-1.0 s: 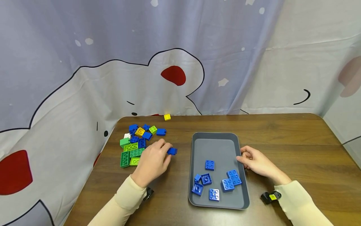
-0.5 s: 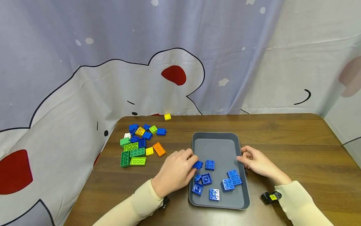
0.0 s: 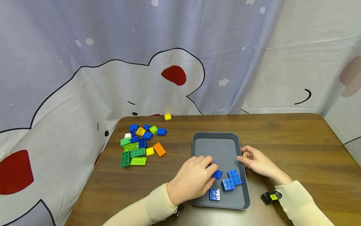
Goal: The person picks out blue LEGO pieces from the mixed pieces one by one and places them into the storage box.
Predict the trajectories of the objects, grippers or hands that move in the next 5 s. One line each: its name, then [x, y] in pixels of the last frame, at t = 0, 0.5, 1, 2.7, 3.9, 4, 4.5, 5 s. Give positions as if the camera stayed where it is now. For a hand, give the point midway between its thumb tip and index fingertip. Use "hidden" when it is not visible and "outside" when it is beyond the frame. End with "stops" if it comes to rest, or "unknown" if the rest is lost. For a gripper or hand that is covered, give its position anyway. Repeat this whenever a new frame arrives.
blue square LEGO brick: [217, 175] [214, 184] stops
long blue LEGO brick: [142, 143] [142, 143] [142, 143] [150, 141] [203, 169] [206, 170] [215, 172] [215, 172]
left hand: [213, 173] [201, 163] [172, 147] [152, 140] [205, 166] [207, 167] [217, 177] [202, 160]

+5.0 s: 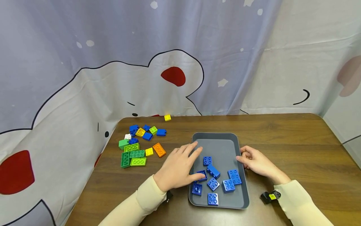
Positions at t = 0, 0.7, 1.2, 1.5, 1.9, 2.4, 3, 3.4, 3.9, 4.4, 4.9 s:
blue square LEGO brick: [161, 132] [161, 132] [163, 132] [164, 134] [170, 138] [180, 143] [197, 158] [207, 171] [209, 184] [203, 188] [203, 188]
left hand: [201, 160] [175, 138] [165, 134] [164, 135] [167, 136] [178, 140] [195, 155] [205, 168] [214, 177] [194, 149] [159, 132]

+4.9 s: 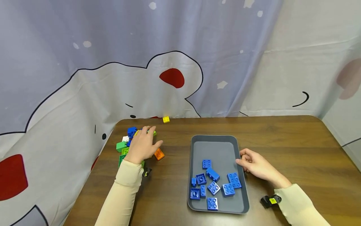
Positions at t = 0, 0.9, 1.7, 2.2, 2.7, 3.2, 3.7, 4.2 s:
blue rectangular LEGO brick: [147, 139] [148, 140] [159, 137] [190, 155] [207, 174] [209, 181] stops
left hand: [158, 134] [148, 138] [159, 136] [190, 154] [206, 172] [211, 179] [191, 158] [150, 139]

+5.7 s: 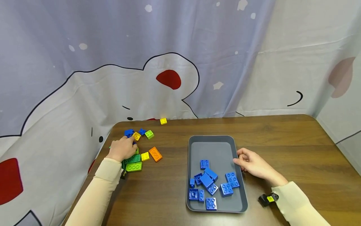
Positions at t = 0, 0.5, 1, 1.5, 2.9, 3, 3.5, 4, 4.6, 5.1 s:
blue square LEGO brick: hidden [136, 143] [155, 143] [177, 151] [195, 167] stops
left hand: [135, 141] [138, 141] [156, 141] [178, 150] [182, 150] [175, 145] [151, 134] [145, 131] stops

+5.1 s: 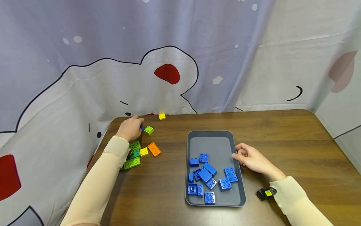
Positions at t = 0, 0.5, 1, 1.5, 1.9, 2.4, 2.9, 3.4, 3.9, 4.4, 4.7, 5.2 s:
blue star-shaped LEGO piece: [142, 127] [154, 127] [180, 140] [204, 156] [216, 163] [219, 168] stops
left hand: [141, 127] [154, 125] [179, 138] [201, 153] [213, 161] [224, 170] [204, 154] [163, 130] [134, 127] [130, 131] stops

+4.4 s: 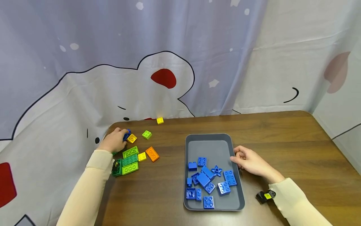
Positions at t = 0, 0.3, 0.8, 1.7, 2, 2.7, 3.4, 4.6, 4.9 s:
small blue LEGO brick: [126, 136] [127, 137] [125, 135] [175, 147] [187, 152] [198, 166] stops
left hand: [127, 136] [128, 137] [126, 136] [174, 147] [186, 152] [200, 164] [181, 150] [136, 131] [129, 131]

